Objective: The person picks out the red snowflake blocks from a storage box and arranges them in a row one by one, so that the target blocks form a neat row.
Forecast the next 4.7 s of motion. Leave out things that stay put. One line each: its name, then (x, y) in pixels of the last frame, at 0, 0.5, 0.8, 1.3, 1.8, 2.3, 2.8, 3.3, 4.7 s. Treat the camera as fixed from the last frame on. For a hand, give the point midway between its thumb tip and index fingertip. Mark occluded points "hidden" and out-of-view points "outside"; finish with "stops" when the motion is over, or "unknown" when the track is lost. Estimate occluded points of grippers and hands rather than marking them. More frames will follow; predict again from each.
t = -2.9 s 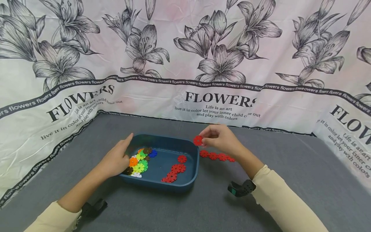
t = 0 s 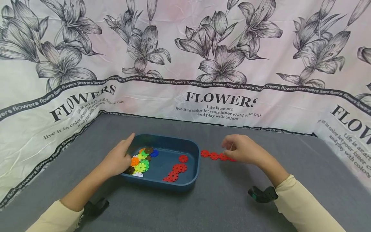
red snowflake block: (183, 159) (183, 159) hidden hidden hidden (176, 164) (174, 164) (184, 151) (248, 149)
right hand: (225, 151) (188, 155) (183, 159) (182, 163) (180, 164) (180, 164) (179, 166) (189, 153) (251, 153)

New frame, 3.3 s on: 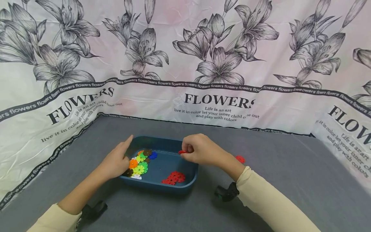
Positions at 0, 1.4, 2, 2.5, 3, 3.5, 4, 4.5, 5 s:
red snowflake block: (183, 152) (247, 150) (251, 162) stops
right hand: (187, 155) (249, 153) (253, 164) (251, 162) (251, 161) (245, 157) (189, 165) (168, 184) (179, 179)

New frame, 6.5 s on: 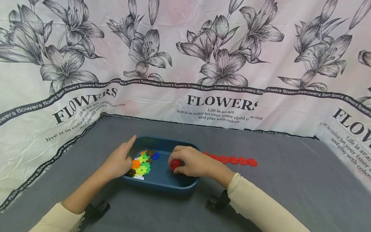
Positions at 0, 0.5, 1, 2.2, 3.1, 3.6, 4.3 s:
red snowflake block: (175, 164) (192, 158) (215, 155) (263, 162) stops
right hand: (175, 168) (192, 163) (213, 160) (261, 163) (259, 164) (245, 159) (178, 175)

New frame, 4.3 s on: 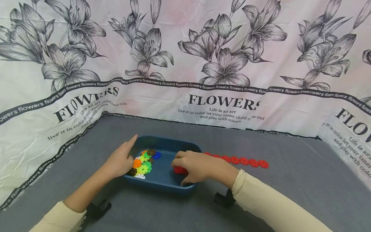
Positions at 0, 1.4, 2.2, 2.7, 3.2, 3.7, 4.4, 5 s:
red snowflake block: (180, 169) (176, 170) (185, 161) (196, 158) (218, 154) (246, 156) (280, 164) (273, 165)
right hand: (180, 174) (177, 174) (185, 165) (197, 159) (220, 157) (245, 158) (276, 165) (272, 165)

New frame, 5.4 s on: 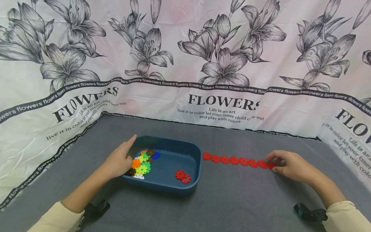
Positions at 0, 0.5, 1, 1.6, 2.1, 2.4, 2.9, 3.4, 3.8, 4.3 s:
red snowflake block: (180, 175) (180, 175) (180, 175) (181, 174) (181, 174) (181, 172) (185, 161) (202, 153) (225, 151) (247, 154)
right hand: (269, 164) (233, 162) (181, 174) (182, 174) (184, 174) (183, 173) (187, 163) (205, 155) (226, 153) (249, 156)

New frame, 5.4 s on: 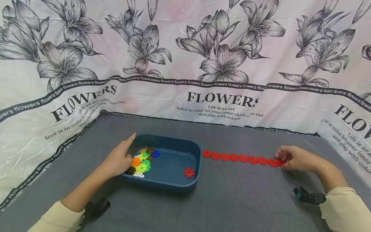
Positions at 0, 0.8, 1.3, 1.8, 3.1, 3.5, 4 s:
red snowflake block: (189, 173) (189, 173) (189, 173) (189, 173) (181, 162) (180, 161) (193, 153)
right hand: (280, 163) (281, 165) (270, 158) (211, 157) (181, 167) (182, 158) (197, 151)

